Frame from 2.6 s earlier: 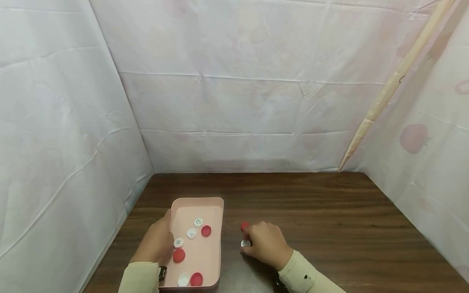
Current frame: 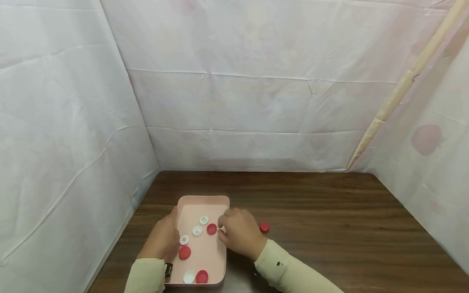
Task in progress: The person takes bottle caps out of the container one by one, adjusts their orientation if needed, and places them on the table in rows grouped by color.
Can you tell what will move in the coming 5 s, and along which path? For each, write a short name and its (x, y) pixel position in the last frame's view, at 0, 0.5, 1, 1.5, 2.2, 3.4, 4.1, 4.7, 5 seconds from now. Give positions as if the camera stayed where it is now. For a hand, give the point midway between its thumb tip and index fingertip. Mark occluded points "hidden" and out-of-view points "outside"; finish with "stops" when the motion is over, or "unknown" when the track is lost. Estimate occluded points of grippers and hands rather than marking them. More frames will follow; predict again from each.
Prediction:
white bottle cap with print: (204, 220) (204, 220) (204, 220) (204, 220) (203, 220) (202, 229) (205, 233) (231, 234) (238, 234)
right hand: (219, 231) (211, 230) (204, 227) (201, 227) (200, 231) (202, 230) (204, 236) (227, 242) (237, 240)

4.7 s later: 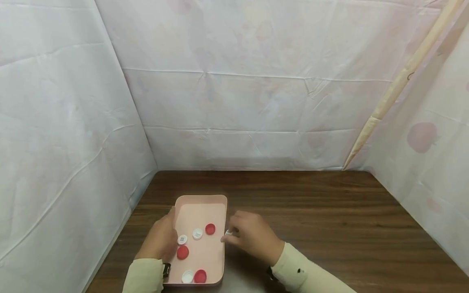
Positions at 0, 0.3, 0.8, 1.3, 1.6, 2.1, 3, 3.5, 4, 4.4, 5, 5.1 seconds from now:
white bottle cap with print: (229, 233) (236, 233) (247, 232) (258, 232) (263, 235) (265, 239) stops
right hand: (225, 241) (235, 239) (244, 236) (258, 237) (261, 239) (261, 239) (262, 240) (262, 241) (262, 242) (262, 242) (257, 241) (253, 240)

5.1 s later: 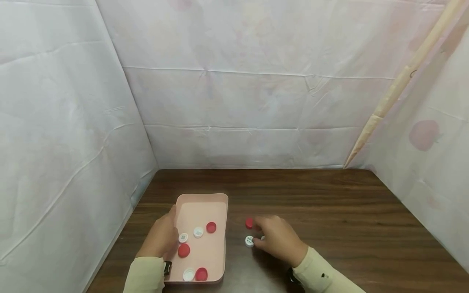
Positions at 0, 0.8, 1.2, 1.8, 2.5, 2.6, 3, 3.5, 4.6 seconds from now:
right hand: (254, 238) (236, 233) (227, 229) (215, 227) (208, 230) (207, 231) (209, 236) (209, 237) (214, 235)

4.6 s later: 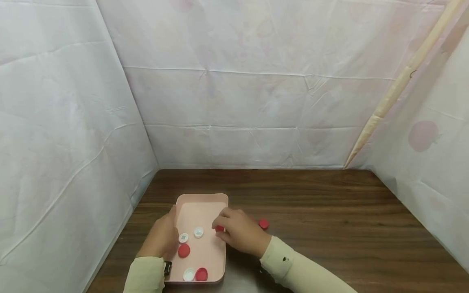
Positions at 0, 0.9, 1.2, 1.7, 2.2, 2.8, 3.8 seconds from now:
red bottle cap: (219, 229) (239, 229) (244, 230) (255, 228) (264, 222) (273, 222) (279, 222)
right hand: (213, 234) (236, 237) (242, 237) (252, 234) (262, 230) (272, 228) (278, 229)

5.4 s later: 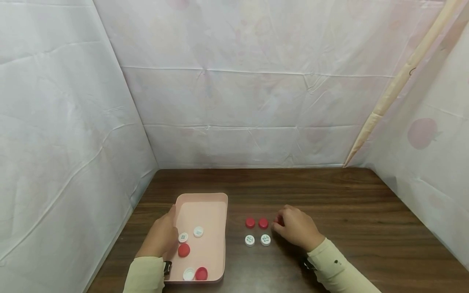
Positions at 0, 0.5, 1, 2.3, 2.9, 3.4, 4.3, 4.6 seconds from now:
right hand: (275, 228) (275, 222) (268, 223) (241, 229) (225, 239) (217, 246) (203, 258) (199, 261)

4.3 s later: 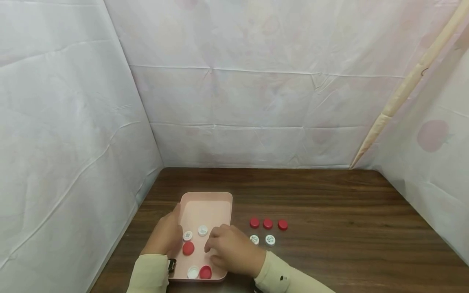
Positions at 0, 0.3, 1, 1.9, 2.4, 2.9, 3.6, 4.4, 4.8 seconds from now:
red bottle cap: (205, 272) (205, 272) (205, 272) (205, 274) (206, 274) (207, 273) (206, 268) (209, 261) (209, 255)
right hand: (207, 257) (203, 260) (199, 266) (199, 272) (201, 274) (204, 271) (207, 267) (206, 266) (205, 262)

